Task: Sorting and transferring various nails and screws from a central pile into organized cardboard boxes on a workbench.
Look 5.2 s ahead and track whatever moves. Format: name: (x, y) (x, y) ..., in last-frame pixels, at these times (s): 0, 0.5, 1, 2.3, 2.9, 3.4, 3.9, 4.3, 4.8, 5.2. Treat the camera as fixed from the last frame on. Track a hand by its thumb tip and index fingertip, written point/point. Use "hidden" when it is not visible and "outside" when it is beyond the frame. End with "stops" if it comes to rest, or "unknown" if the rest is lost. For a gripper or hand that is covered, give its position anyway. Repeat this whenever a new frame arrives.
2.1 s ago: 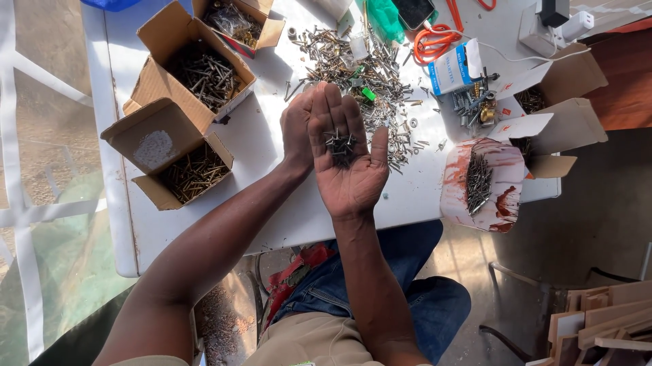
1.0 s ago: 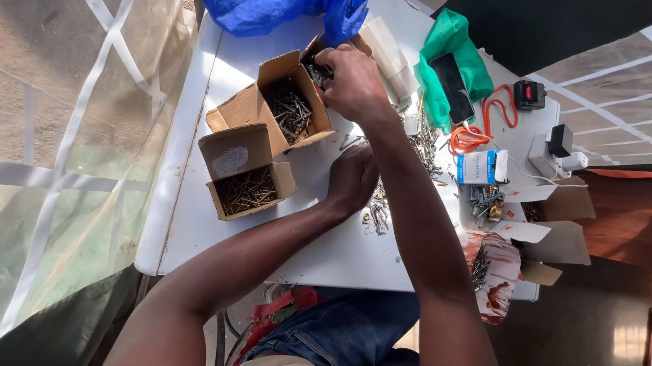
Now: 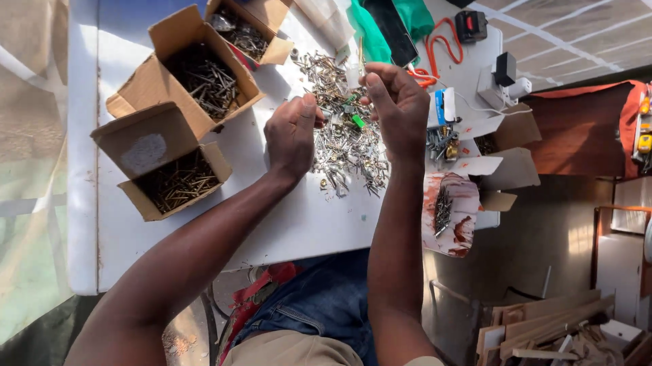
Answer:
left hand: (310, 98)/(325, 123) (320, 99)/(332, 122) (315, 94)/(329, 121) (325, 103)/(332, 127) (379, 174)/(371, 165) (340, 115)/(339, 117) (307, 94)/(314, 121) (301, 102)/(316, 106) stops
right hand: (370, 78)/(366, 67) (361, 160)/(364, 144) (355, 145)/(361, 134) (339, 192)/(343, 198) (358, 181)/(355, 178) (360, 166)/(358, 169) (397, 184)/(394, 186) (362, 173)/(364, 183) (369, 191)/(372, 196) (339, 188)/(348, 196)

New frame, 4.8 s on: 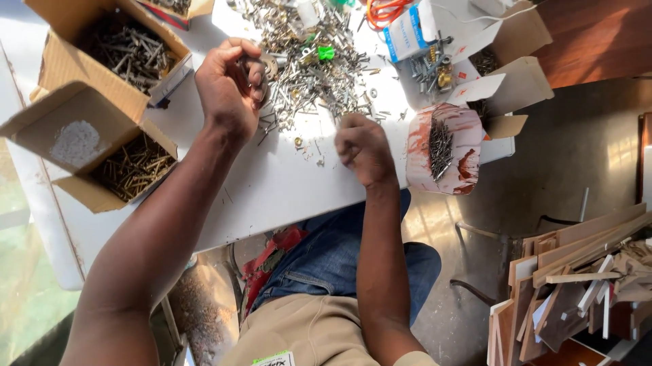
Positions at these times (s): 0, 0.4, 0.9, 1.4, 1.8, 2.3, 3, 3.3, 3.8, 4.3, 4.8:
bunch of long silver nails: (244, 71) (244, 71) (242, 69) (241, 67) (244, 69) (237, 67) (239, 69) (243, 70) (258, 84) (271, 96) (260, 76)
left hand: (239, 54)/(251, 54) (237, 55)/(251, 57) (236, 54)/(250, 56) (233, 55)/(248, 59) (239, 57)/(252, 58) (230, 44)/(248, 53) (237, 52)/(251, 59) (237, 54)/(251, 59) (262, 59)/(296, 61) (259, 60)/(285, 76) (246, 41)/(271, 64)
right hand: (341, 141)/(346, 145) (311, 143)/(324, 150) (322, 140)/(323, 143) (338, 119)/(353, 131) (363, 128)/(364, 121) (308, 118)/(315, 120) (340, 130)/(338, 125) (352, 128)/(340, 114) (272, 83)/(259, 96) (363, 115)/(366, 113) (363, 142)/(364, 140)

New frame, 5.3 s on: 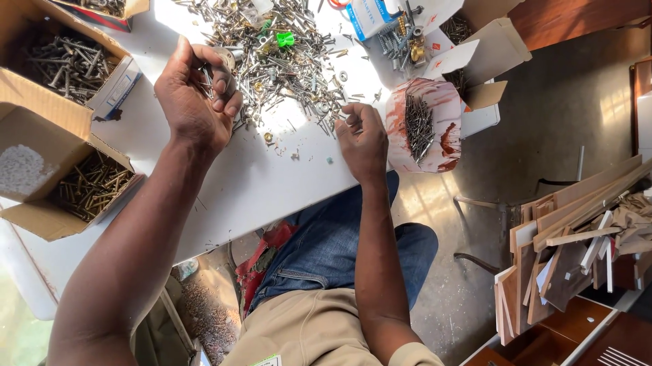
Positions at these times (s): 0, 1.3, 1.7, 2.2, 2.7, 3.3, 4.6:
bunch of long silver nails: (207, 77) (281, 134) hidden hidden hidden hidden hidden
left hand: (185, 40)/(218, 63) (274, 95)/(300, 128) (310, 148)/(322, 177) (287, 180)/(269, 209) (293, 163)/(282, 197) (285, 170)/(270, 195) unknown
right hand: (338, 123)/(344, 113) (292, 147)/(299, 147) (330, 201)/(326, 195) (414, 203)/(411, 197) (446, 134)/(444, 126) (475, 160)/(468, 154) (365, 186)/(348, 173)

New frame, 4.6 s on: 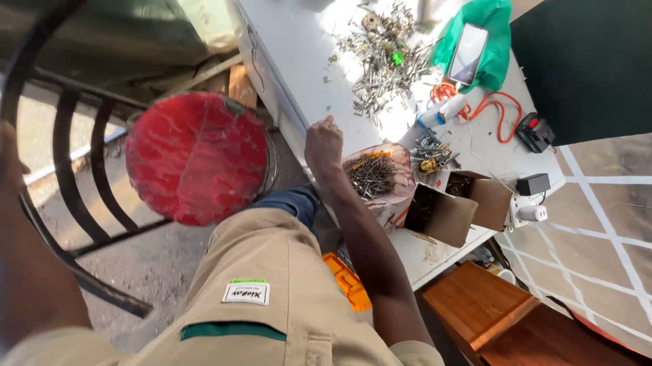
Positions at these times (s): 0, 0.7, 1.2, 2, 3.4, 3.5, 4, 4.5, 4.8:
bunch of long silver nails: hidden hidden hidden hidden (341, 18) (334, 23) (317, 21) stops
right hand: (314, 144)/(322, 127) (321, 136)/(315, 144) (319, 138)/(322, 132) (304, 107)/(318, 119) (305, 94)/(324, 114) (315, 93)/(320, 110) (352, 45)/(379, 64) (375, 79)/(396, 96) (388, 95)/(408, 115)

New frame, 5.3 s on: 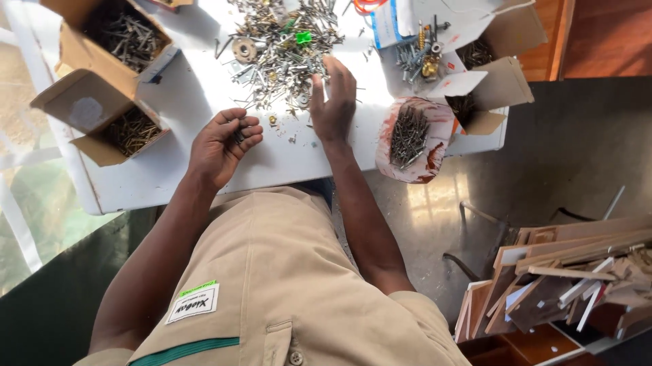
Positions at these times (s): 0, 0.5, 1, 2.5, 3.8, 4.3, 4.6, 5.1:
left hand: (236, 122)/(244, 114) (241, 118)/(248, 112) (239, 119)/(248, 110) (236, 121)/(241, 99) (203, 106)/(247, 96) (205, 103)/(249, 95) (207, 105)/(249, 97) (201, 105)/(247, 96)
right hand: (319, 75)/(323, 59) (289, 68)/(294, 56) (284, 83)/(287, 82) (315, 101)/(313, 85) (285, 97)/(287, 96) (284, 101)/(286, 97) (291, 85)/(287, 76) (287, 85)/(287, 85)

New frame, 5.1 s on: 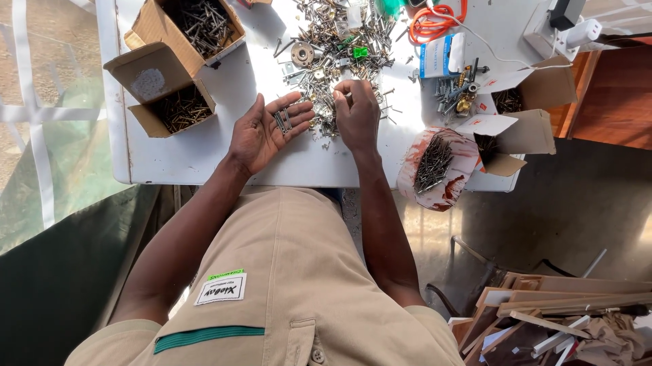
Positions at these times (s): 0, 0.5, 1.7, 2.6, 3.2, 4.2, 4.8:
bunch of long silver nails: (282, 122) (284, 120) (269, 126) (272, 127) (276, 127) (279, 121) (277, 120)
left hand: (257, 94)/(299, 93) (260, 93)/(300, 93) (254, 103)/(275, 115) (262, 110)/(275, 111) (267, 110)/(280, 111) (271, 99)/(293, 100) (265, 99)/(292, 96)
right hand: (337, 92)/(337, 92) (323, 95)/(333, 97) (308, 95)/(315, 83) (334, 102)/(334, 87) (331, 100)/(331, 99) (324, 73)/(333, 75) (331, 86)/(334, 90)

